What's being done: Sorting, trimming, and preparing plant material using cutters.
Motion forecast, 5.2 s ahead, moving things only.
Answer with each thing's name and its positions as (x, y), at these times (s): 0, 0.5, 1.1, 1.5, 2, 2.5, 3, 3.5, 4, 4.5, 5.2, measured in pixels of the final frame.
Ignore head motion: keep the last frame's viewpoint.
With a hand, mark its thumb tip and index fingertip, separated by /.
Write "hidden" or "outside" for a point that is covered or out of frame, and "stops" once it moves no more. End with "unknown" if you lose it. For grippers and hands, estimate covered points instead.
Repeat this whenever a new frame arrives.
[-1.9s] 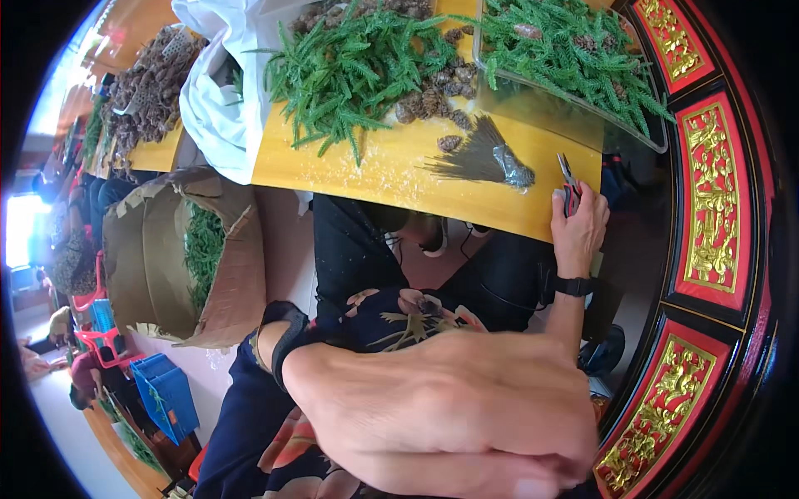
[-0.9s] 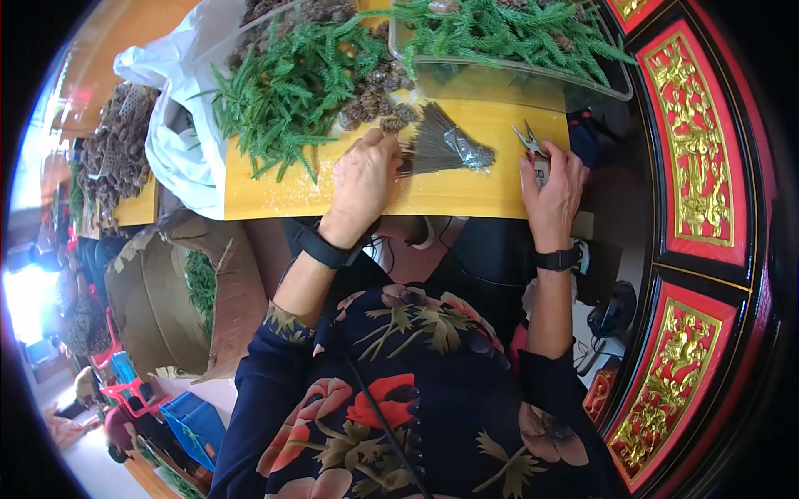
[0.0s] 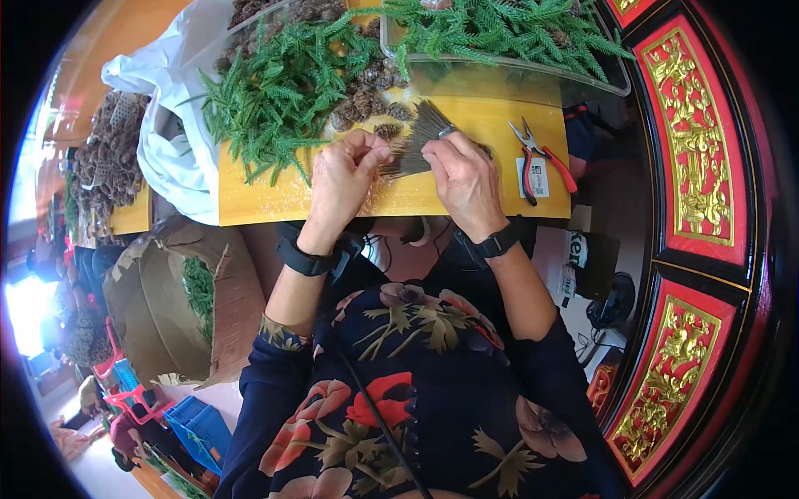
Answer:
small brown pine cone: (387, 131) (387, 131) (367, 118) (377, 148) (366, 170) (369, 176) (366, 173) (374, 175) (381, 181) (372, 178) (376, 187)
thin brown wire: hidden hidden hidden (414, 161) (384, 190) (387, 189) (381, 191) (390, 186) (389, 187) (389, 187) (386, 194)
left hand: (383, 151)/(381, 153) (379, 136)/(371, 130) (372, 130)/(369, 122) (349, 152)/(361, 134) (343, 177)/(357, 159) (356, 193)/(354, 150) (356, 187)/(356, 152) (370, 190)/(367, 155) (375, 194)/(376, 163) (362, 188)/(362, 164) (349, 183)/(357, 172)
right hand: (433, 157)/(432, 151) (437, 153)/(437, 150) (450, 148)/(450, 141) (444, 163)/(442, 153) (400, 199)/(401, 190) (400, 201)/(401, 192) (397, 202)/(397, 194) (402, 197)/(404, 190) unknown

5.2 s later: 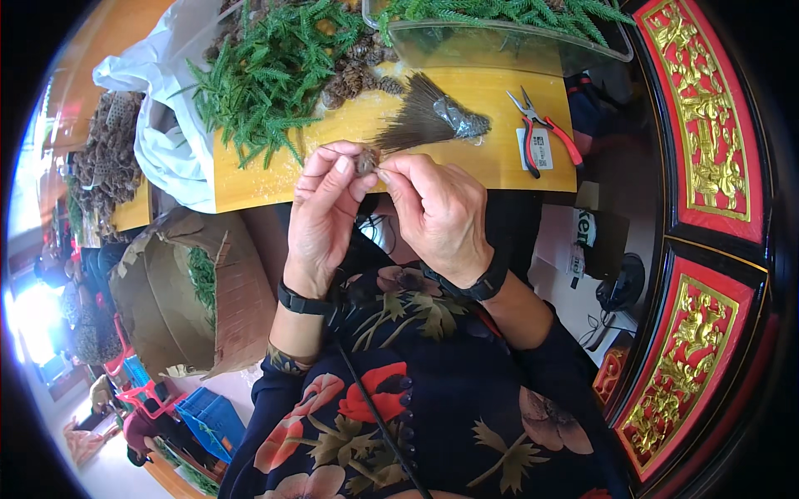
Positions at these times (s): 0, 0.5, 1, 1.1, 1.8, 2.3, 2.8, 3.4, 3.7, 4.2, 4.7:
small brown pine cone: (366, 161) (350, 159) (360, 168) (361, 172) (372, 173) (367, 189) (361, 196) (367, 192) (364, 197) hidden hidden
thin brown wire: (376, 167) (355, 158) (350, 157) (354, 161) (359, 164) (364, 178) (369, 175) (362, 166) (360, 164) (367, 155) (365, 143)
left hand: (338, 158)/(345, 147) (325, 151)/(338, 143) (333, 158)/(354, 149) (335, 164)/(355, 152) (350, 168)/(372, 153) (342, 172)/(364, 172) (344, 177)/(356, 180) (359, 175)/(355, 166) (357, 176)/(362, 167) (357, 167)/(370, 166) (365, 161)/(377, 161)
right hand: (390, 172)/(393, 169) (381, 179)/(384, 173) (399, 168)/(399, 162) (401, 167)/(399, 162) (401, 165)/(399, 160) (401, 173)/(402, 165) (413, 151)/(414, 141) (374, 168)/(372, 163) (364, 171)/(365, 170) (378, 156)/(377, 158) (376, 152)/(376, 151)

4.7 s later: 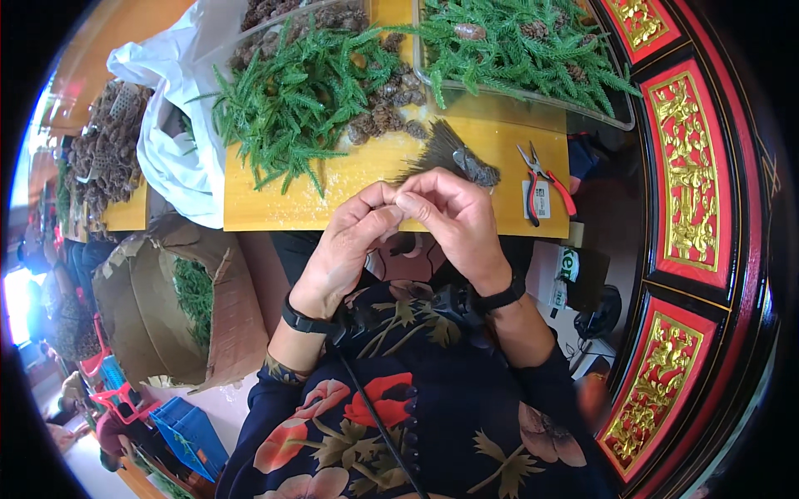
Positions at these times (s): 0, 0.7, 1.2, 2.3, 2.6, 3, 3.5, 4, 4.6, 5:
small brown pine cone: hidden hidden hidden (383, 214) (386, 211) (390, 208) (394, 213) (397, 222) (384, 219) (383, 211)
thin brown wire: (397, 190) (410, 188) (405, 193) (401, 195) (399, 206) (406, 203) (409, 205) (410, 209) (415, 219) (418, 207)
left hand: (398, 207)/(407, 208) (405, 198)/(411, 205) (398, 201)/(403, 200) (378, 196)/(390, 197) (380, 193)/(388, 205) (381, 190)/(386, 202) (385, 195)/(391, 207) (389, 201)/(394, 212) (408, 217)/(400, 208) (405, 212)/(400, 209)
right hand: (405, 199)/(404, 198) (418, 190)/(416, 191) (415, 197)/(412, 195) (415, 204)/(397, 198) (413, 204)/(402, 195) (414, 210)/(407, 199) (418, 214)/(412, 204) (416, 221)/(414, 212) (420, 219)/(421, 218) (437, 209)/(428, 206)

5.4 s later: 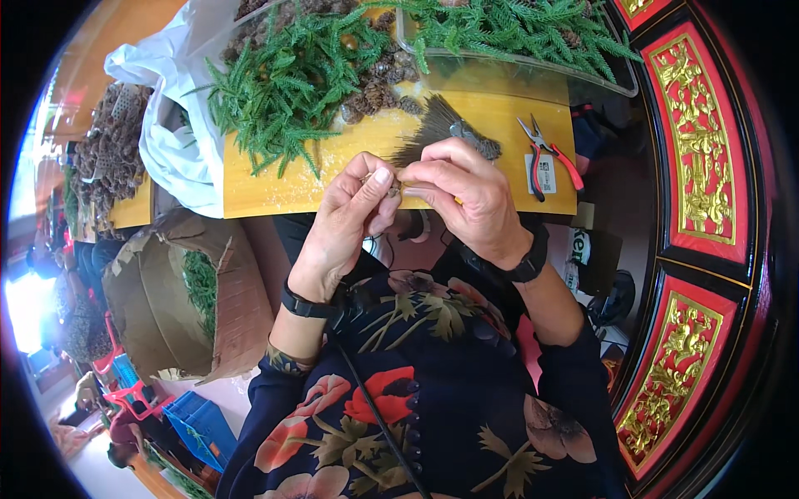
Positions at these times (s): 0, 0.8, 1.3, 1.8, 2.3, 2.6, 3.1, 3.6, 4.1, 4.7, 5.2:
small brown pine cone: (391, 188) (374, 178) (390, 181) (407, 189) (418, 191) (425, 189) (431, 189) (437, 183) (434, 186) (433, 186) (420, 202)
thin brown wire: (404, 182) (411, 169) (413, 173) (416, 176) (434, 177) (444, 174) (448, 174) (455, 169) (452, 171) (451, 170) (436, 184)
green pine sprig: hidden hidden hidden hidden hidden hidden hidden hidden hidden (257, 55) (340, 112)
left hand: (383, 169)/(395, 175) (396, 178)/(391, 170) (405, 181)/(398, 168) (406, 180)/(408, 177) (429, 196)/(411, 177) (386, 145)/(364, 134) (364, 117)/(349, 106) (307, 104)/(288, 86) (280, 73)/(269, 62) (195, 58)/(210, 47) (262, 131)/(282, 134)
right hand: (418, 187)/(409, 170) (421, 179)/(425, 161) (419, 180)/(408, 167) (424, 184)/(416, 176) (439, 176)/(434, 176) (447, 179)/(436, 178) (452, 177)/(443, 178) (457, 174)/(452, 174) (454, 176)/(451, 176) (454, 175)/(449, 177) (441, 179)/(435, 177)

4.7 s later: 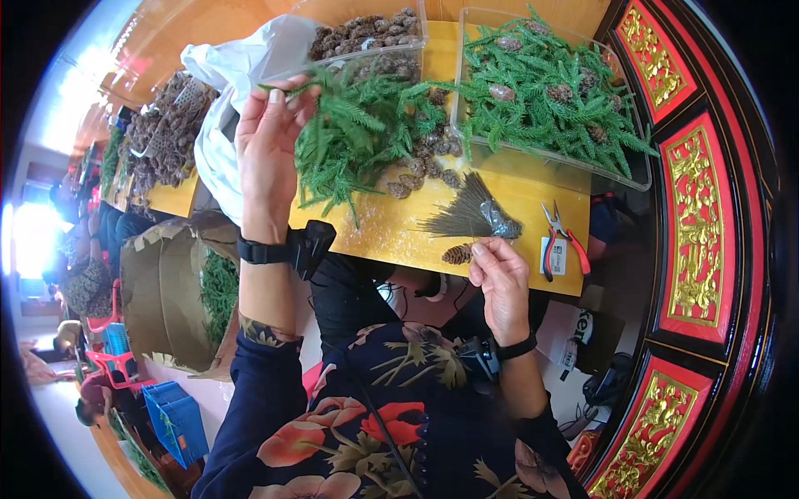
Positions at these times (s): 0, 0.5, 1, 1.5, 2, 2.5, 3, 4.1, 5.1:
small brown pine cone: (458, 254) (444, 267) (437, 277) (438, 308) (467, 264) (439, 273) (440, 276) (445, 269) (425, 269)
thin brown wire: (476, 243) (461, 254) (454, 261) (470, 254) (487, 247) (453, 255) (452, 260) hidden hidden
green pine sprig: (332, 105) (395, 177) (443, 223) (434, 280) (432, 240) (437, 239) (438, 243) (446, 249) (442, 244)
left hand: (279, 90)/(294, 83) (327, 176)/(343, 184) (397, 238)/(411, 236) (439, 260)/(443, 248) (426, 243)/(420, 241) (427, 240)/(422, 236) (424, 233)/(418, 235) (431, 246)/(439, 240) (424, 245)/(431, 236)
right hand: (477, 247)/(473, 248) (466, 250)/(461, 247) (456, 268)/(454, 265) (453, 296)/(456, 293) (487, 258)/(485, 259) (454, 261)/(456, 262) (456, 268)/(460, 267) (462, 260)/(469, 258) (440, 264)/(451, 251)

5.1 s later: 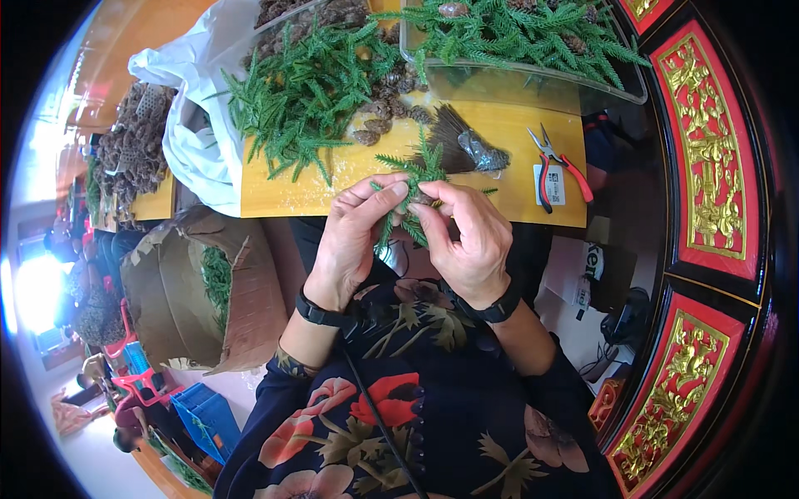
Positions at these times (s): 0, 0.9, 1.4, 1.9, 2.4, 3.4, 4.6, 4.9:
green pine sprig: (417, 183) (416, 184) (406, 184) (377, 174) (366, 184) (396, 203) (356, 192) (338, 193)
left hand: (397, 188)/(405, 178) (414, 205)/(407, 197) (404, 199)/(400, 191) (376, 190)/(373, 181) (365, 193)/(366, 185) (397, 210)/(396, 193) (356, 192)/(352, 187) (338, 197)/(339, 193)
right hand: (419, 206)/(427, 189) (430, 208)/(430, 199) (412, 209)/(419, 198) (386, 184)/(390, 172) (376, 186)/(375, 177) (409, 201)/(404, 197) (377, 189)/(378, 182) (364, 193)/(357, 185)

